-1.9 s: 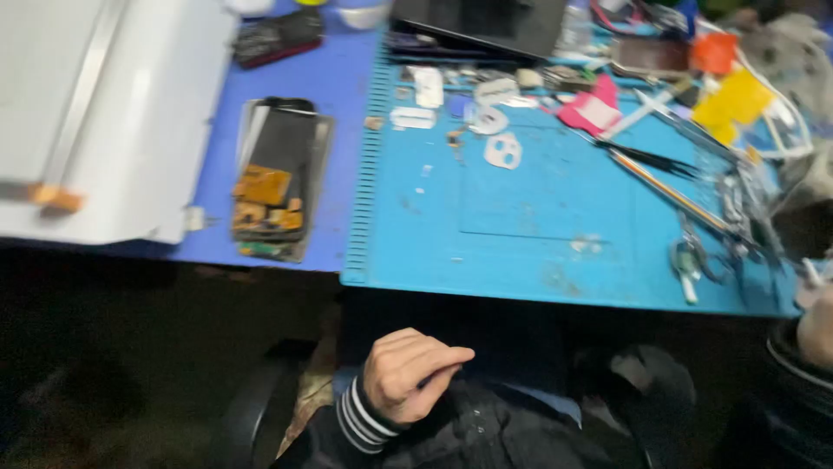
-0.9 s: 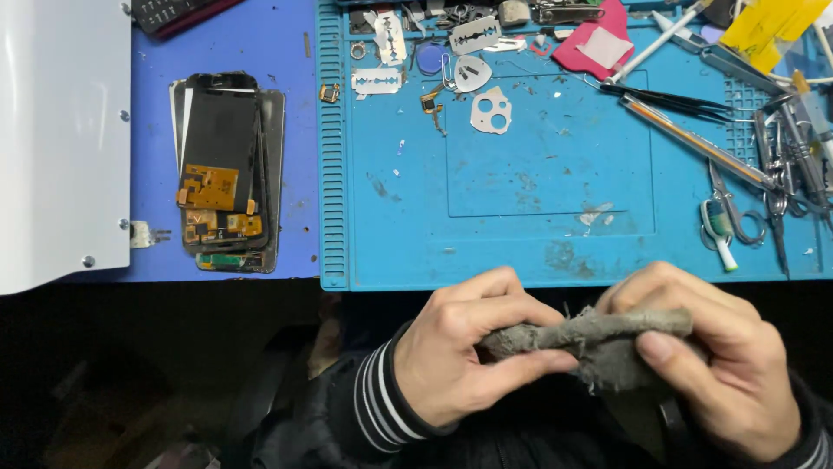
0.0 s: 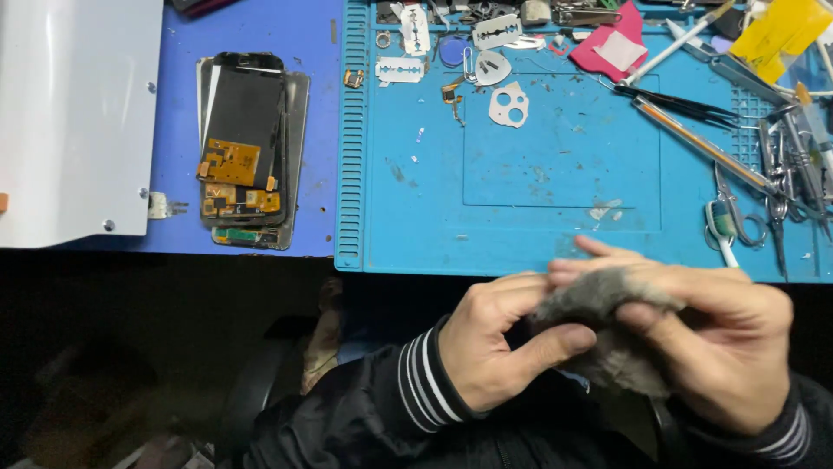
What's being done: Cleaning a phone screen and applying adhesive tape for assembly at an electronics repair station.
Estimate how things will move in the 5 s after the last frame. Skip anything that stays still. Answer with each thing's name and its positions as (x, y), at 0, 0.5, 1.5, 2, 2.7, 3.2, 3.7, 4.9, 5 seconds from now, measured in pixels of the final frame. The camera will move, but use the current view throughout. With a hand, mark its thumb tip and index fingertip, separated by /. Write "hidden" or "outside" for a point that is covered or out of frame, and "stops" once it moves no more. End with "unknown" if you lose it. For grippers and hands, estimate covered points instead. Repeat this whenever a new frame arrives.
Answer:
grey cleaning cloth: (609, 319) (429, 138) (358, 153) (566, 257) (394, 163) (441, 206) (528, 205) outside (716, 238)
left hand: (583, 337)/(582, 317) (449, 311)/(469, 273) (448, 268)/(454, 262) (472, 273)/(439, 289) (461, 295)/(467, 282) (462, 293)/(463, 291) (456, 294)/(457, 296) (453, 310)/(453, 303) (451, 308)/(454, 304)
right hand: (635, 307)/(605, 298) (446, 142)/(433, 134) (395, 161)/(380, 157) (609, 268)/(552, 266) (437, 185)/(408, 165) (498, 214)/(481, 209) (576, 217)/(527, 195) (806, 468)/(747, 468) (770, 269)/(728, 233)

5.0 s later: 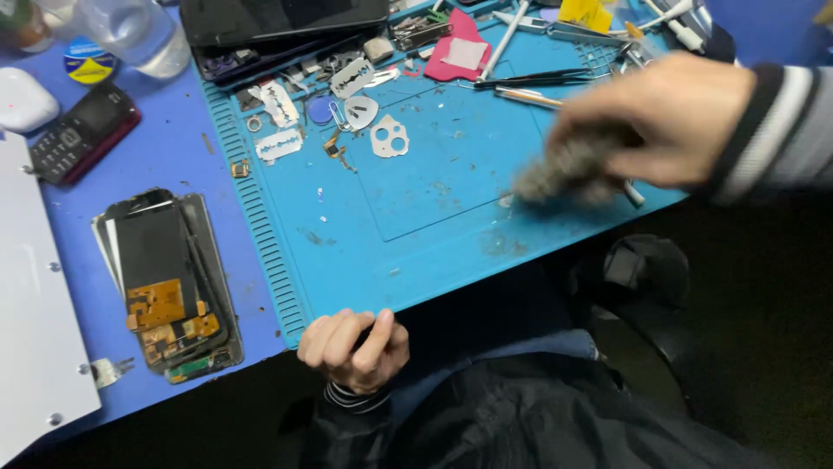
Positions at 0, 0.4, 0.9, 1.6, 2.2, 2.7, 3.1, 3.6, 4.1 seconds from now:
grey cleaning cloth: (570, 167) (651, 322) (564, 110) (610, 93) (671, 7) (684, 22) (678, 1) (694, 97) (628, 59)
black tweezers and orange-silver craft knife: (534, 89) (534, 89) (516, 86) (554, 75) outside outside outside outside outside
right hand: (619, 173)/(574, 159) (696, 294)/(625, 317) (556, 102)/(555, 70) (595, 94)/(608, 57) (645, 25)/outside (672, 28)/outside outside (629, 115)/(685, 91) (601, 87)/(611, 30)

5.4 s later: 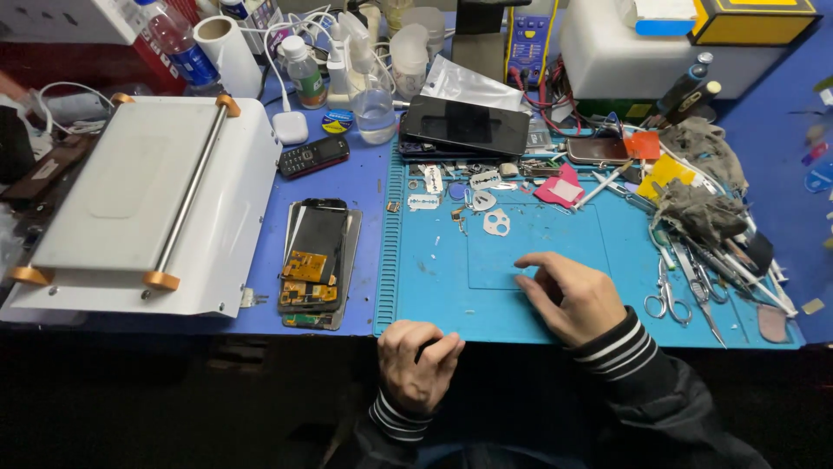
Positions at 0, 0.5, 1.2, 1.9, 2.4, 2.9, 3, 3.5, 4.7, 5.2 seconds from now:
black phone screen with orange flex cable: (314, 241) (314, 241) (314, 241) (314, 241) (314, 241) (314, 241) (314, 241) (297, 226) (274, 201) (282, 210)
left hand: (459, 340)/(454, 336) (458, 340)/(451, 334) (449, 353)/(447, 341) (311, 260)/(265, 243) (322, 251)/(267, 255) (312, 246)/(257, 229) (311, 243)/(270, 247) (299, 247)/(279, 217) (248, 197)/(232, 185) (258, 204)/(256, 171)
right hand: (522, 280)/(520, 266) (519, 286)/(516, 280) (517, 293)/(515, 294) (508, 288)/(506, 288) (508, 290)/(507, 293) (506, 293)/(502, 295) (505, 292)/(502, 295) (507, 293)/(503, 296) (511, 296)/(507, 295) (512, 292)/(510, 294)

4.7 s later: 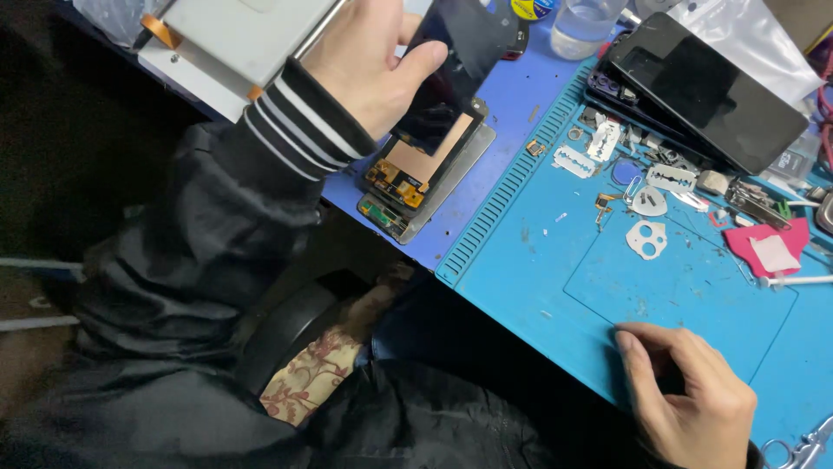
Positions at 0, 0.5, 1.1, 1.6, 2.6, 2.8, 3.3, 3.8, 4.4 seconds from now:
black phone screen with orange flex cable: (453, 68) (454, 85) (544, 194) (635, 341) (629, 343) (625, 344) (639, 327) (689, 375) (660, 381)
left hand: (436, 46)/(428, 21) (444, 61)/(466, 18) (536, 170)/(587, 135) (665, 330)/(722, 296) (634, 431)/(677, 305) (622, 431)/(673, 307) (662, 400)/(658, 320) (673, 417)/(668, 334) (657, 373)/(653, 365)
right hand: (626, 337)/(622, 333) (631, 335)/(627, 334) (646, 345)/(647, 336) (684, 353)/(710, 319) (674, 383)/(683, 364) (664, 386)/(671, 364) (701, 427)/(723, 371) (710, 384)/(726, 352) (701, 389)/(714, 340)

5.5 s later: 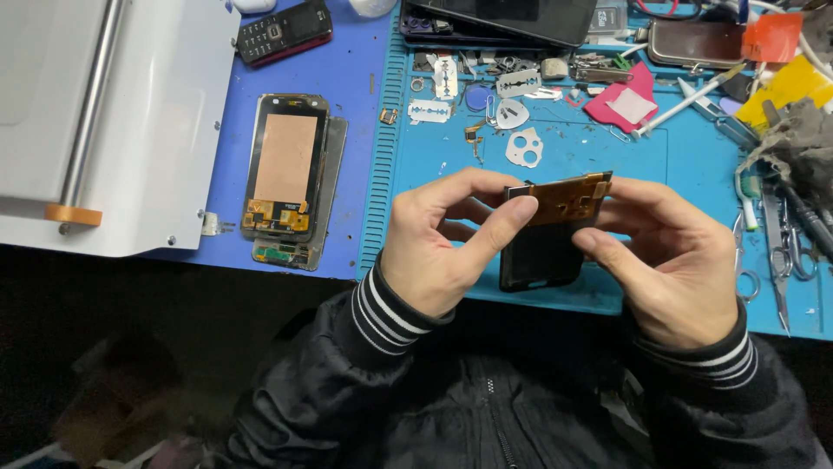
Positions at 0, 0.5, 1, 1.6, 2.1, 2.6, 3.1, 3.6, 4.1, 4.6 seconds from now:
black phone screen with orange flex cable: (553, 232) (589, 225) (551, 240) (565, 221) (565, 226) (574, 238) (558, 248) (545, 249) (583, 228) (583, 228)
left hand: (528, 205)/(525, 199) (545, 233)/(554, 216) (537, 216)/(539, 201) (505, 203)/(502, 141) (510, 214)/(502, 154) (578, 306)/(571, 190) (577, 291)/(570, 203) (552, 293)/(557, 213) (547, 218)/(552, 202) (491, 160)/(502, 135)
right hand: (578, 238)/(591, 185) (594, 227)/(605, 207) (575, 237)/(600, 188) (640, 194)/(629, 182) (646, 199)/(635, 182) (620, 223)/(626, 184) (622, 221)/(608, 199) (714, 238)/(703, 230) outside outside

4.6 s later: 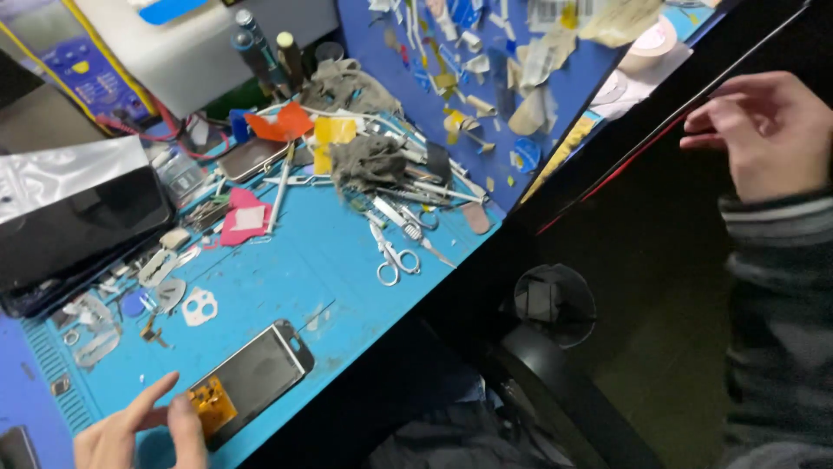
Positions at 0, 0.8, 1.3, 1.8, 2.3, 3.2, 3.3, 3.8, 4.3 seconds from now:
thin roll of adhesive tape: hidden (647, 40) (583, 313) (451, 356) (430, 377) (271, 373) (271, 381) (250, 393) (243, 389)
dark steel scissors: (419, 215) (419, 215) (419, 215) (419, 215) (419, 215) (419, 215) (419, 215) (425, 227) (400, 239)
left hand: (176, 392)/(171, 368) (179, 379)/(142, 355) (413, 451)/(414, 399) (423, 415)/(397, 352) (391, 386)/(385, 373) (234, 397)/(246, 398) (230, 386)/(247, 388) (172, 331)/(206, 331) (182, 310)/(214, 315)
right hand: (712, 105)/(706, 97) (742, 28)/outside (600, 371)/(581, 339) (481, 418)/(463, 386) (465, 436)/(446, 405) (424, 235)/(413, 225) (421, 227)/(425, 216) (424, 243)/(429, 226) (388, 282)/(370, 257)

